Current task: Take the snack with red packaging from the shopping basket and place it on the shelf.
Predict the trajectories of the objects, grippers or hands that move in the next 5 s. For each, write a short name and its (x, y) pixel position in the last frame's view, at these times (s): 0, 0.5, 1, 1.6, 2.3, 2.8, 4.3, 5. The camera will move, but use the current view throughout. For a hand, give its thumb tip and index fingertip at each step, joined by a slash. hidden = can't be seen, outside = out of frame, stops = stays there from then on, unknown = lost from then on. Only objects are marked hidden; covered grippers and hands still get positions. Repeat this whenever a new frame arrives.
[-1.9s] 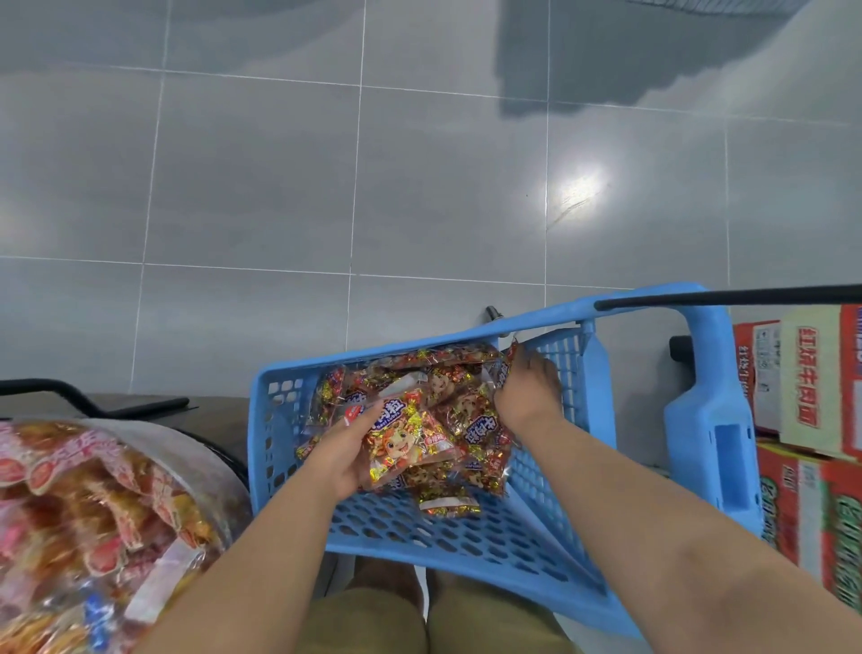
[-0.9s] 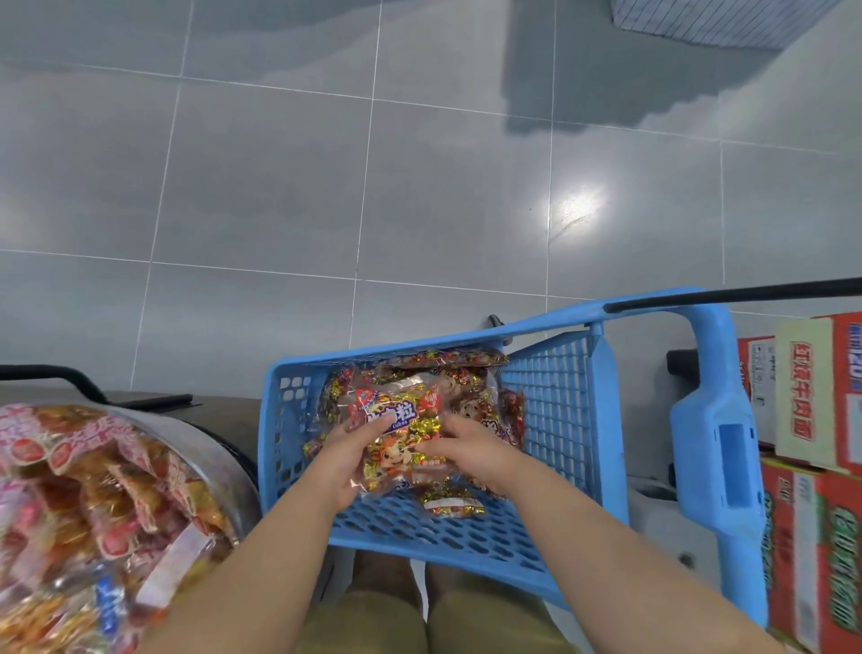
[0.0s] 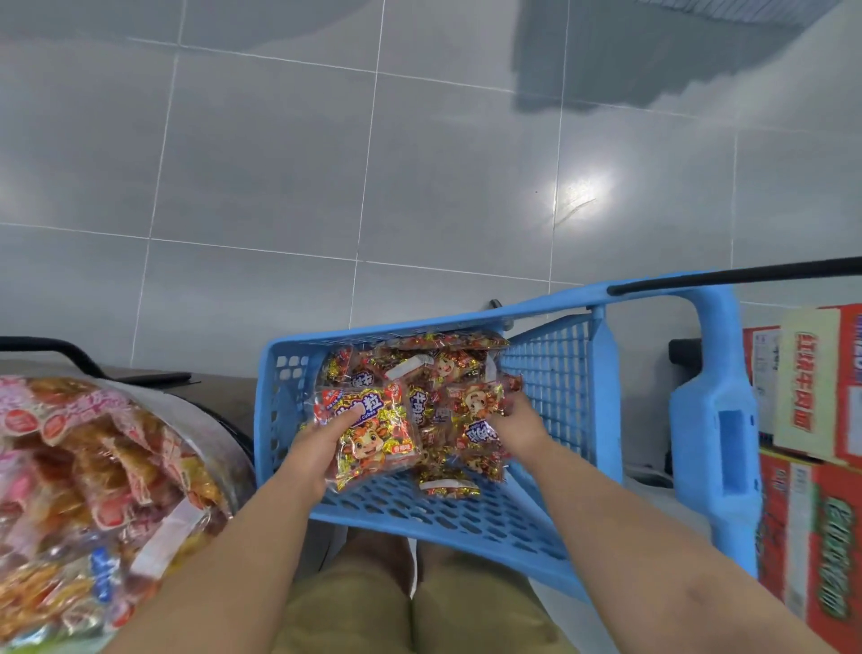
red snack packet: (369, 432) (298, 508) outside hidden hidden hidden outside outside
red snack packet: (477, 415) (431, 424) outside outside outside outside hidden hidden
left hand: (364, 407)/(361, 414) (284, 488)/(284, 468) outside unknown
right hand: (487, 413)/(499, 401) (448, 412)/(460, 370) outside outside outside outside outside outside

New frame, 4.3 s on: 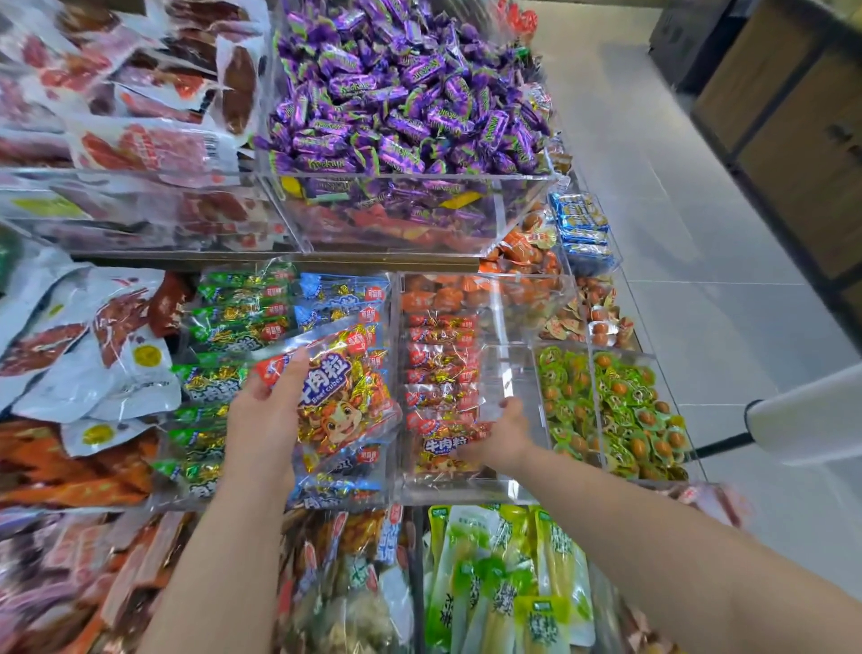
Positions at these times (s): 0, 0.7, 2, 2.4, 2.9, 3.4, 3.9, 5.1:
red snack packet: (337, 395) (346, 393) (405, 406) (448, 423) (456, 448) (443, 446) (445, 451) (442, 444)
left hand: (302, 343)/(294, 352) (320, 350)/(331, 355) (394, 354)/(398, 370) (436, 372)/(421, 399) (400, 430)/(374, 429) (401, 430)/(376, 434) (402, 430)/(376, 437) (397, 432)/(374, 443)
right hand: (447, 452)/(494, 405) (426, 418)/(441, 422) (460, 402)/(480, 389) (468, 414)/(466, 374) (461, 460)/(497, 409) (437, 468)/(460, 418) (448, 457)/(480, 399) (439, 458)/(450, 426)

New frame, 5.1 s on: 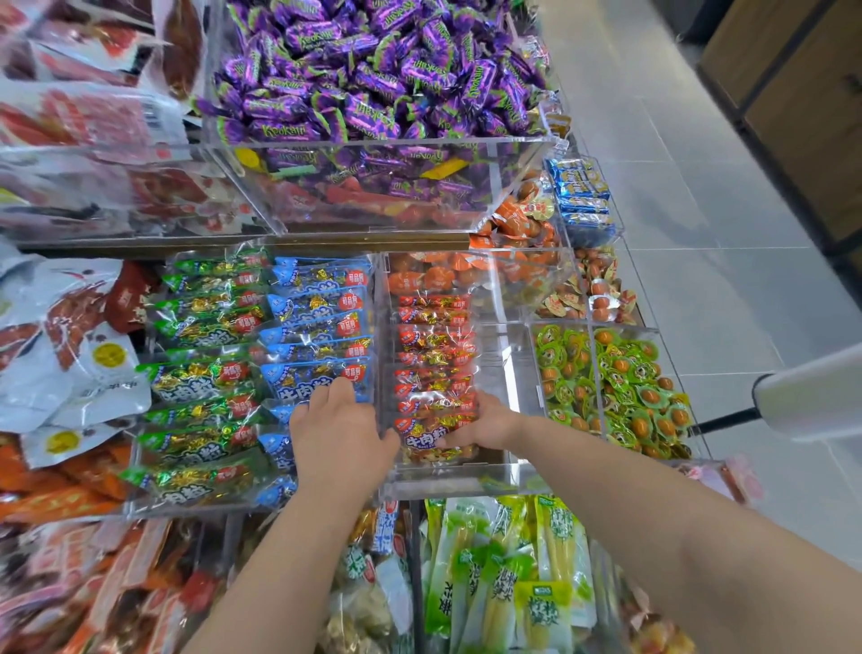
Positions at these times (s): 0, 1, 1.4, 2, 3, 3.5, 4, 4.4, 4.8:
red snack packet: (435, 434) (467, 500) hidden hidden hidden hidden hidden hidden hidden
left hand: (386, 424)/(363, 437) (621, 617)/(607, 642) outside outside outside outside outside outside outside
right hand: (433, 448)/(444, 413) outside outside outside outside outside outside outside outside

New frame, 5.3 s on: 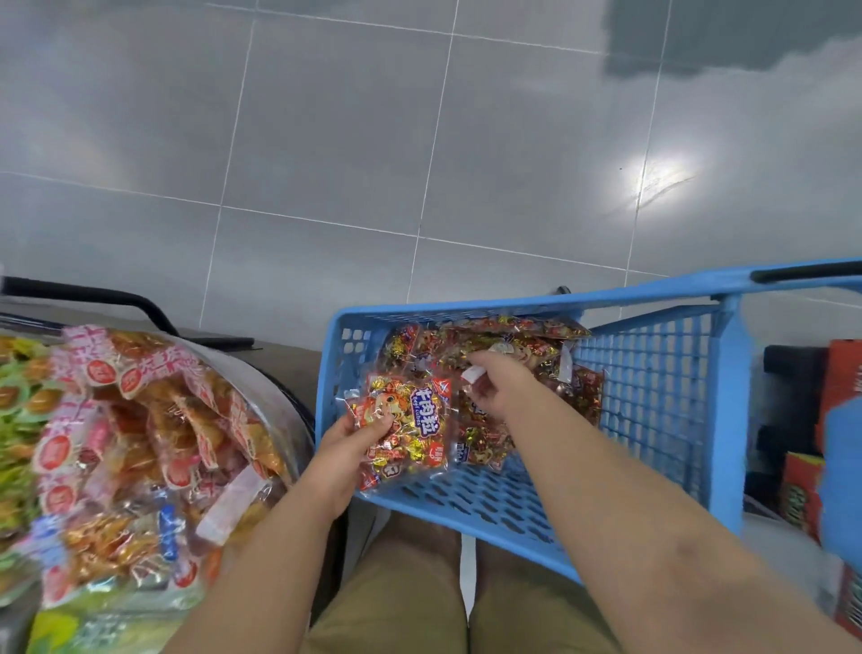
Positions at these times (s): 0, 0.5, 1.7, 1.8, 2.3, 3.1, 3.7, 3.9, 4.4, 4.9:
red snack packet: (381, 472) (383, 573) outside outside outside outside outside outside outside outside
red snack packet: (408, 419) (389, 514) outside outside outside outside outside outside outside outside
red snack packet: (481, 380) (511, 394) outside outside outside outside outside outside stops
left hand: (394, 422)/(391, 407) (367, 534)/(355, 492) outside outside outside outside outside outside outside outside
right hand: (460, 358)/(467, 364) (504, 385)/(503, 362) outside outside outside outside outside outside outside outside

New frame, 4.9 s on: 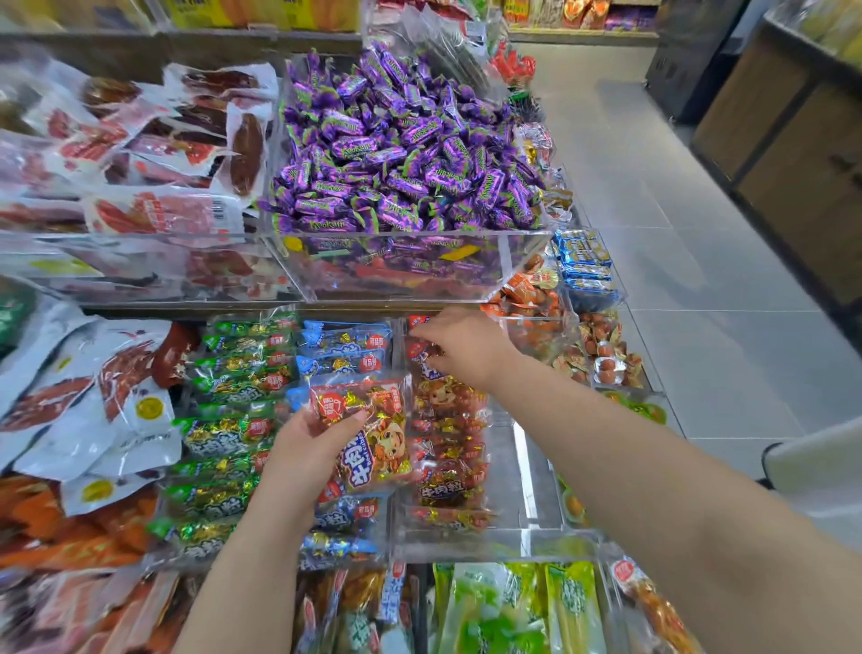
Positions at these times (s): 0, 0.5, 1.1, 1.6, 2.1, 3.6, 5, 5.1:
red snack packet: (364, 437) (359, 438) (375, 432) (462, 481) (547, 455) (469, 509) (444, 520) (443, 521)
left hand: (367, 413)/(360, 408) (359, 414)/(353, 406) (365, 419)/(367, 414) (471, 458)/(475, 451) (473, 446)/(447, 462) (452, 525)/(441, 495) (503, 523)/(488, 534) (540, 576)/(526, 597)
right hand: (428, 355)/(410, 322) (451, 395)/(479, 365) (468, 377)/(513, 353) (474, 475)/(462, 421) (554, 469)/(563, 435) (475, 533)/(477, 517) (565, 522)/(558, 498) (597, 573)/(591, 548)

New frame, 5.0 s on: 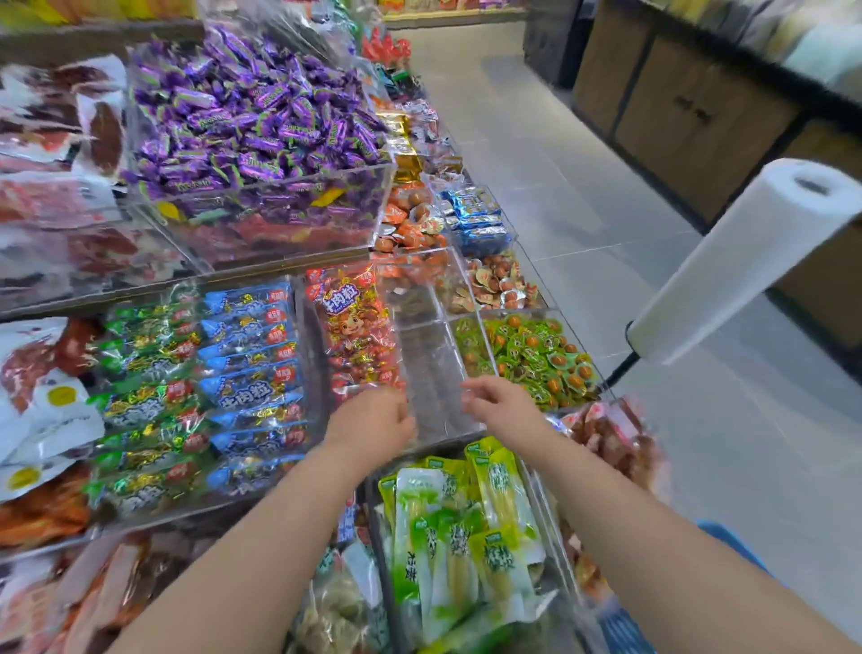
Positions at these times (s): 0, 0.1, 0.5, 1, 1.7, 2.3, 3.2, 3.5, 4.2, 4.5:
red snack packet: hidden hidden hidden hidden hidden (680, 639) (701, 647) (668, 607) (744, 607) (726, 602)
red snack packet: hidden hidden hidden hidden hidden outside outside outside outside (747, 653)
left hand: (411, 413)/(401, 425) (447, 444)/(436, 459) (574, 652)/outside outside (747, 610)/(737, 612) (672, 631)/(661, 638) (733, 652)/(686, 601) (687, 617)/(675, 594) (805, 637)/(740, 614) (786, 648)/(715, 603)
right hand: (464, 402)/(458, 388) (493, 432)/(488, 417) outside outside outside outside outside outside outside outside

